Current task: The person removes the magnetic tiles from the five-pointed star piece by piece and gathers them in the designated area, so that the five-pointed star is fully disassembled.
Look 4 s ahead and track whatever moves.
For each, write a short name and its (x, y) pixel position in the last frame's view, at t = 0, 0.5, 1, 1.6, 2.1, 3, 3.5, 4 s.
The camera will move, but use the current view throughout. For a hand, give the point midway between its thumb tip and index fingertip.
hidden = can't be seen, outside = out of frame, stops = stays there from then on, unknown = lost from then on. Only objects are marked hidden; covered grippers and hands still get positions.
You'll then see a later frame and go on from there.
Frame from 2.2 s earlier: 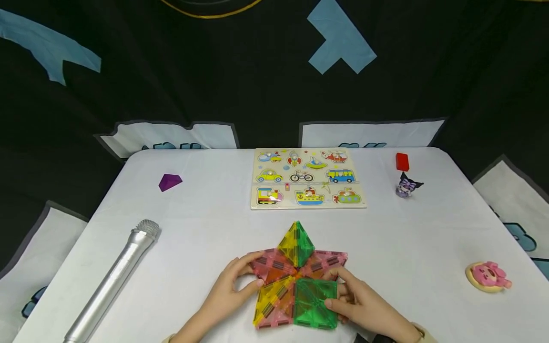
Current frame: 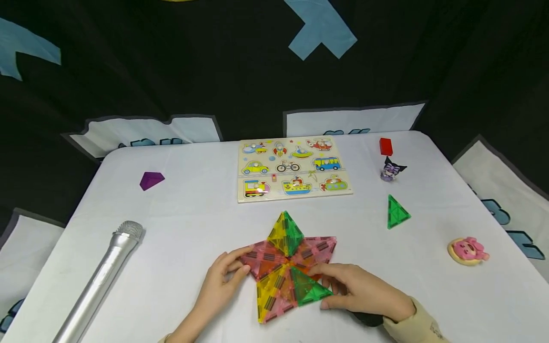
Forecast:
green triangular magnetic tile: (307, 289) (301, 290) (313, 268) (364, 210) stops
orange triangular magnetic tile: hidden hidden (299, 283) (299, 283) (299, 283) (301, 284) (305, 285) (311, 285)
right hand: (306, 287) (301, 303) (318, 272) (354, 217) (292, 278) (293, 278) (295, 278) (300, 279)

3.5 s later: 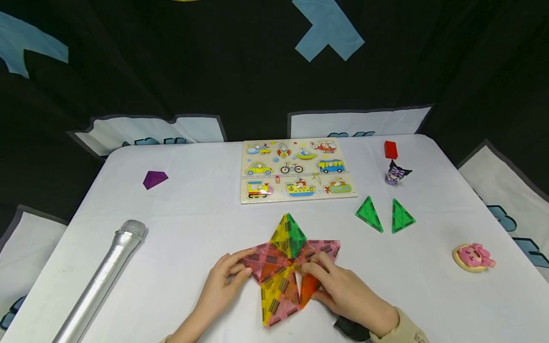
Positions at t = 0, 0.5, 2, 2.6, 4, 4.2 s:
orange triangular magnetic tile: (308, 288) (314, 288) (331, 216) stops
pink triangular magnetic tile: (289, 302) (289, 302) (288, 301) (291, 304) (408, 254) (408, 254)
right hand: (297, 281) (303, 282) (280, 286) (291, 290) (277, 282) (271, 287)

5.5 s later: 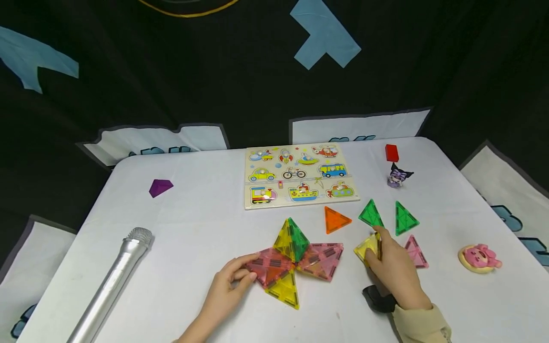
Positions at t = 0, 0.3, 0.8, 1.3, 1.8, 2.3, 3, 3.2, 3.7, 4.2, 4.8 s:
yellow triangular magnetic tile: (286, 290) (286, 290) (283, 289) (312, 256) (342, 252) (339, 251) stops
pink triangular magnetic tile: (266, 271) (266, 271) (266, 271) (266, 271) (266, 271) (263, 274) (266, 303) (255, 297) (243, 229) stops
pink triangular magnetic tile: (272, 255) (272, 255) (272, 255) (272, 255) (272, 255) (272, 255) (272, 255) (272, 255) (272, 255) (272, 255) (261, 272)
left hand: (252, 264) (252, 263) (252, 263) (250, 263) (251, 265) (250, 271) (250, 286) (238, 279) (232, 226) (259, 259) (257, 276)
right hand: (364, 237) (337, 244) (281, 297) (313, 263) (336, 250) (302, 251) (282, 273) (283, 274) stops

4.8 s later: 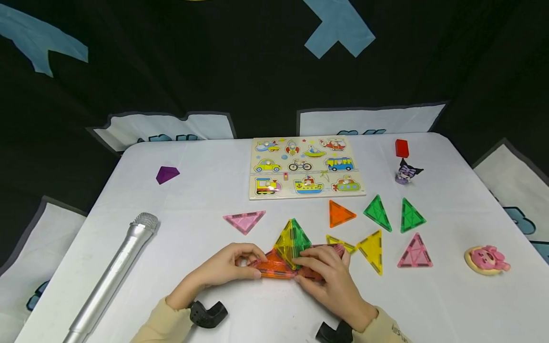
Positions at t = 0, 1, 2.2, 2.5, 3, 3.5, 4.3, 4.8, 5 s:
pink triangular magnetic tile: (261, 265) (278, 272) (299, 212) stops
orange triangular magnetic tile: (274, 266) (277, 279) (277, 279) (286, 284) (256, 252) stops
left hand: (258, 266) (254, 265) (270, 255) (272, 275) (245, 249) (249, 239) (283, 254) (283, 251) (280, 248)

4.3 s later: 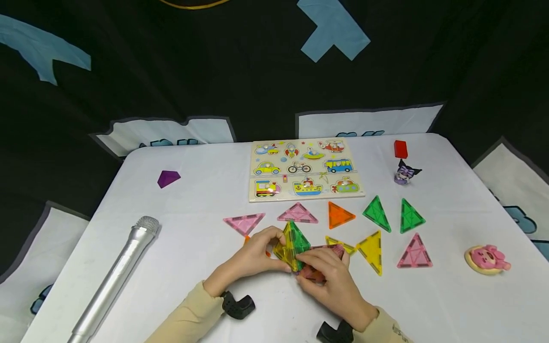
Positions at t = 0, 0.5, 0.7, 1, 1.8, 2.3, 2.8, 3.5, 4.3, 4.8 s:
yellow triangular magnetic tile: (286, 247) (285, 248) (284, 246) (249, 237) (210, 254) stops
purple triangular magnetic tile: hidden hidden hidden (288, 259) (288, 259) (288, 259) (288, 259) (293, 252) (293, 290) (289, 292)
joined pink triangular magnetic tiles: (315, 268) (315, 268) (315, 268) (315, 268) (315, 268) (315, 268) (315, 268) (315, 268) (310, 277) (310, 279)
left hand: (282, 255) (282, 253) (279, 250) (245, 243) (249, 243) (291, 254) (295, 252) (284, 239) (290, 250) (289, 248)
right hand: (289, 267) (289, 265) (290, 265) (290, 265) (290, 266) (292, 272) (294, 273) (294, 273) (289, 275) (284, 281)

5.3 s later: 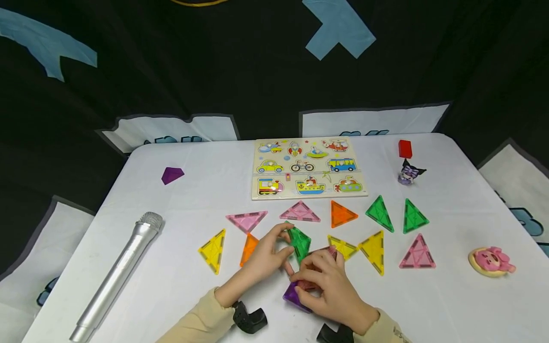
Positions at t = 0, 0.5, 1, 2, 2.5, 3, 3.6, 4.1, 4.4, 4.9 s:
purple triangular magnetic tile: (294, 296) (294, 296) (294, 296) (296, 300) (290, 288) (275, 290) (227, 310) (220, 311) stops
left hand: (288, 236) (282, 234) (294, 273) (290, 286) (293, 281) (269, 283) (222, 303) (270, 280) (290, 292) (275, 284)

